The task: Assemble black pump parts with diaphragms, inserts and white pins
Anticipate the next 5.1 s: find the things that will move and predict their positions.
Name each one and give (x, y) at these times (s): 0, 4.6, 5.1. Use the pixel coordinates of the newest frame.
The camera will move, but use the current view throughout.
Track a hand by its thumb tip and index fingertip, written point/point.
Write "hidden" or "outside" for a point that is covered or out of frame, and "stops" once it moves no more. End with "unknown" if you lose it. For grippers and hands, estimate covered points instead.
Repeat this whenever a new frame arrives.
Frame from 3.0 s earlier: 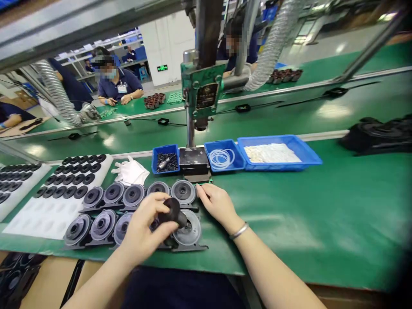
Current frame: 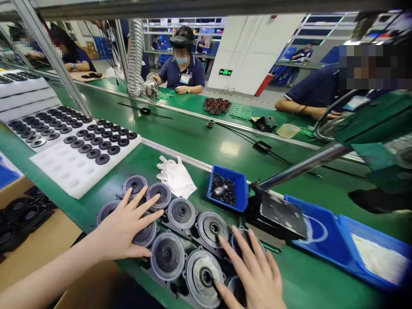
right hand: (223, 276)/(221, 239) outside outside

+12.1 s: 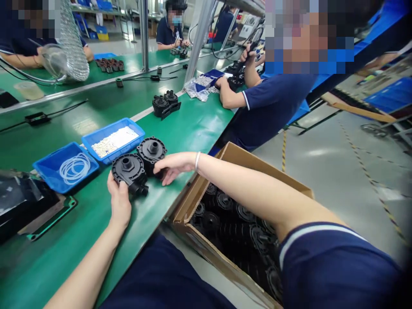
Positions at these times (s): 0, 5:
stack of black pump covers: (130, 173) (120, 179)
stack of black pump covers: (152, 155) (144, 151)
right hand: (151, 172)/(154, 173) (199, 226)/(203, 213)

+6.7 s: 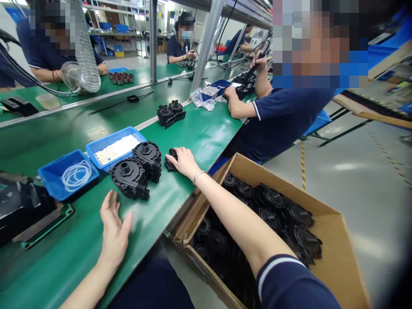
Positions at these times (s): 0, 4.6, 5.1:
stack of black pump covers: (130, 178) (130, 178) (144, 171)
single black pump cover: (173, 160) (184, 155) (184, 155)
left hand: (129, 211)/(112, 193) (148, 220)/(150, 212) (157, 189)/(140, 174)
right hand: (169, 154)/(173, 150) (190, 237)/(181, 235) (141, 156)/(143, 139)

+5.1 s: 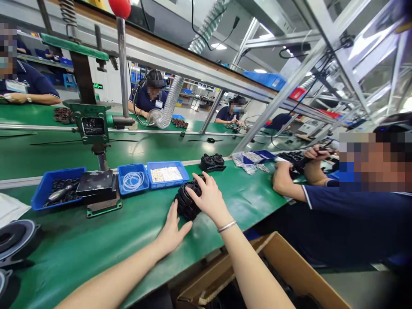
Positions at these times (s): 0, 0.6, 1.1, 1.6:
stack of black pump covers: (187, 202) (197, 196) (201, 192) (201, 192)
left hand: (190, 223)/(176, 201) (194, 214)/(187, 199) (194, 213)/(191, 200) (194, 214)/(187, 200)
right hand: (189, 188)/(194, 175) (203, 183)/(205, 174) outside outside

